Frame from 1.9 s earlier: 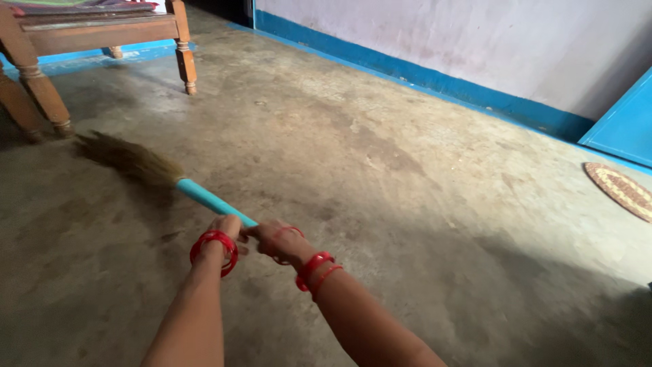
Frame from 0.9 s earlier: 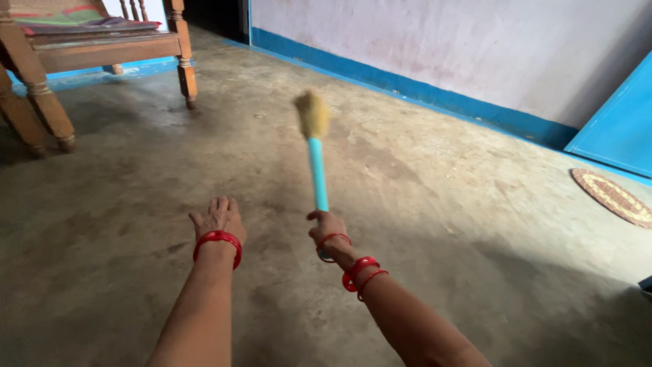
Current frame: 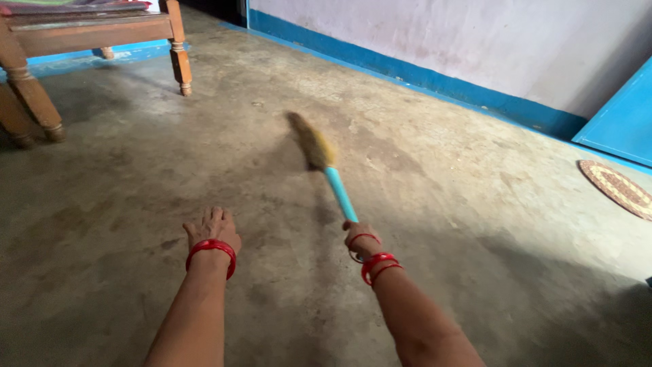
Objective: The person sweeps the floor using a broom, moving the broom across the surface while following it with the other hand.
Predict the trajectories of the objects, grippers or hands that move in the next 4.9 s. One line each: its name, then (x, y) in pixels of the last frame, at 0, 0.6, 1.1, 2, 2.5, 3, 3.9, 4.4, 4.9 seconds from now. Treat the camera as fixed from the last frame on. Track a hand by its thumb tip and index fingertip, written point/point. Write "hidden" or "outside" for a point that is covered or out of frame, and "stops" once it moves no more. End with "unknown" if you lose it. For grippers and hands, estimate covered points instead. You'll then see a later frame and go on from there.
grass broom with turquoise handle: (331, 171) (315, 144) (324, 189) (303, 147) (197, 175) (349, 174) (76, 215) (236, 172) (56, 196)
left hand: (230, 232)/(223, 210) (256, 219)/(250, 202) (299, 243)/(288, 221) (273, 218)/(266, 201) (191, 237)/(181, 215) (168, 238)/(149, 212) (109, 247)/(100, 218) (94, 251)/(85, 222) (122, 230)/(114, 205)
right hand: (353, 238)/(346, 228) (345, 228)/(334, 215) (400, 267)/(379, 248) (340, 231)/(332, 227) (282, 235)/(271, 233) (345, 227)/(342, 222) (216, 266)/(198, 267) (253, 238)/(248, 229) (200, 276)/(182, 272)

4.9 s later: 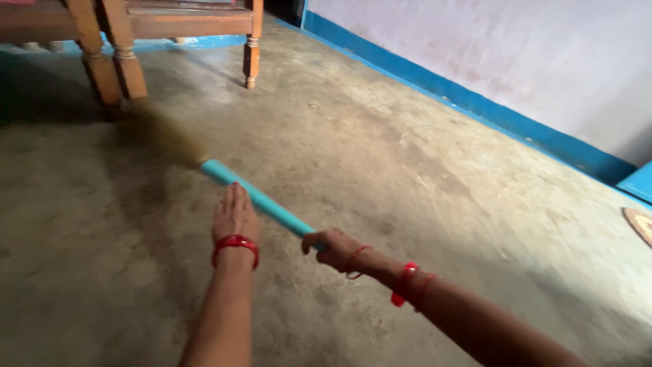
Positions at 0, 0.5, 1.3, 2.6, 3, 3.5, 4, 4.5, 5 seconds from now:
grass broom with turquoise handle: (209, 166) (139, 169) (173, 168) (209, 133) (101, 190) (71, 134) outside (45, 123) outside
left hand: (247, 205)/(242, 181) (124, 244)/(107, 206) (169, 211)/(148, 176) (156, 183)/(138, 154) (128, 193)/(107, 160) (96, 201)/(80, 179) (61, 199)/(35, 169) outside outside
right hand: (317, 256)/(302, 251) (250, 223)/(237, 221) (264, 219)/(251, 221) (310, 230)/(302, 224) (262, 243)/(248, 245) (165, 218)/(148, 212) (128, 229)/(105, 228) (98, 202)/(87, 192) outside

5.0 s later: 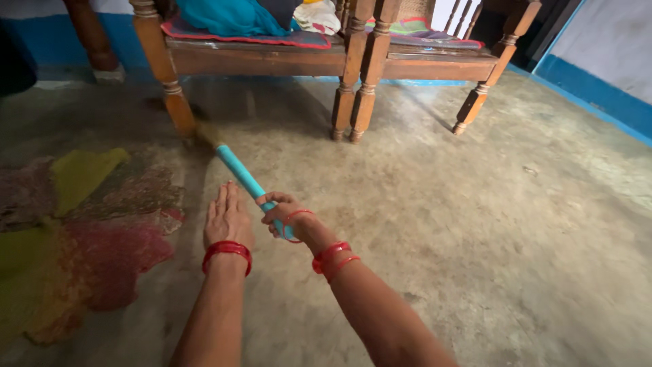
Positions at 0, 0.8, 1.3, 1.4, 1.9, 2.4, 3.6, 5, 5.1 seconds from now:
grass broom with turquoise handle: (224, 153) (308, 155) (409, 192) (427, 195) (521, 205) (480, 168) (542, 203) outside outside
left hand: (240, 218)/(236, 188) (276, 210)/(276, 177) (349, 215)/(352, 184) (371, 216)/(374, 186) (400, 222)/(407, 190) (436, 231)/(441, 199) (499, 221)/(502, 192) (542, 226)/(553, 201) (539, 232)/(555, 204)
right hand: (263, 217)/(261, 203) (347, 232)/(342, 222) (508, 280)/(497, 267) (541, 286)/(524, 271) (619, 305)/(594, 285) (491, 247)/(486, 237) (549, 290)/(545, 277) outside outside

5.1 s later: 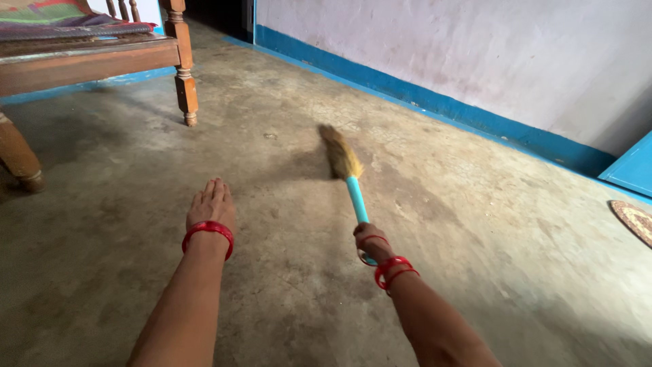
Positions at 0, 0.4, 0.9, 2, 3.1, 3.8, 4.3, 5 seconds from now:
grass broom with turquoise handle: (352, 181) (296, 156) (268, 173) (96, 191) (41, 154) (123, 155) (217, 153) (289, 125)
left hand: (219, 221)/(222, 184) (206, 217)/(210, 182) (208, 208)/(211, 182) (124, 223)/(126, 190) (12, 253)/(7, 207) (110, 191)/(105, 163) (195, 164)/(192, 140) (199, 176)/(197, 153)
right hand: (358, 244)/(356, 235) (299, 223)/(291, 221) (311, 241)/(305, 236) (196, 267)/(182, 263) (140, 214)/(130, 209) (176, 214)/(169, 212) (280, 208)/(272, 205) (301, 191)/(295, 186)

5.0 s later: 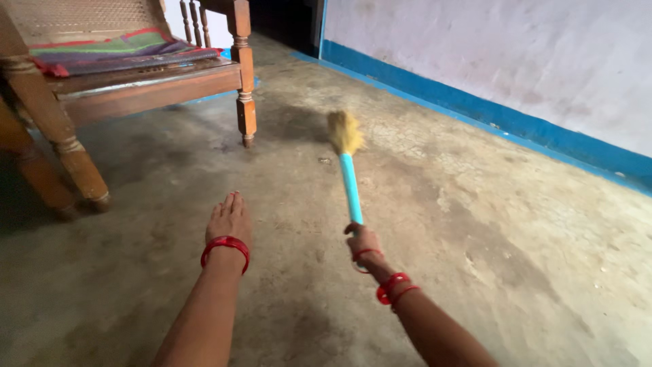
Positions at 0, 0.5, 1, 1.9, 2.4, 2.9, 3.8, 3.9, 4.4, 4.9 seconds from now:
grass broom with turquoise handle: (346, 161) (306, 178) (432, 196) (272, 159) (375, 175) (353, 148) (393, 187) (411, 190) (371, 159) (330, 180)
left hand: (239, 227)/(240, 198) (261, 213)/(258, 180) (326, 218)/(326, 189) (286, 214)/(283, 183) (349, 210)/(331, 202) (362, 185)/(359, 197) (408, 227)/(387, 240) (412, 224)/(401, 237) (356, 194)/(347, 210) (356, 226)/(344, 241)
right hand: (353, 240)/(347, 232) (337, 247)/(331, 239) (421, 254)/(423, 245) (294, 222)/(294, 214) (360, 224)/(363, 215) (345, 208)/(345, 205) (391, 227)/(389, 233) (399, 227)/(396, 233) (339, 204)/(342, 207) (340, 229)/(337, 236)

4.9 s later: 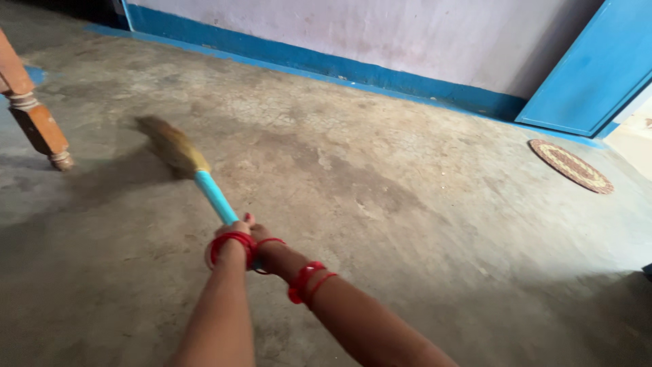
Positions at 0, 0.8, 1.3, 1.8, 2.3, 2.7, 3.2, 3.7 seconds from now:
grass broom with turquoise handle: (203, 177) (370, 168) (233, 155) (288, 171) (324, 151) (185, 145) (175, 155) (221, 128)
left hand: (252, 219)/(245, 239) (368, 214)/(355, 229) (282, 196)/(273, 215) (311, 212)/(290, 225) (316, 204)/(311, 215) (222, 201)/(216, 214) (211, 204)/(203, 213) (202, 188)/(201, 197)
right hand: (235, 229)/(234, 238) (343, 226)/(357, 222) (258, 229)/(271, 220) (285, 230)/(287, 233) (296, 212)/(302, 213) (198, 224)/(207, 221) (199, 218)/(198, 222) (193, 202)/(196, 207)

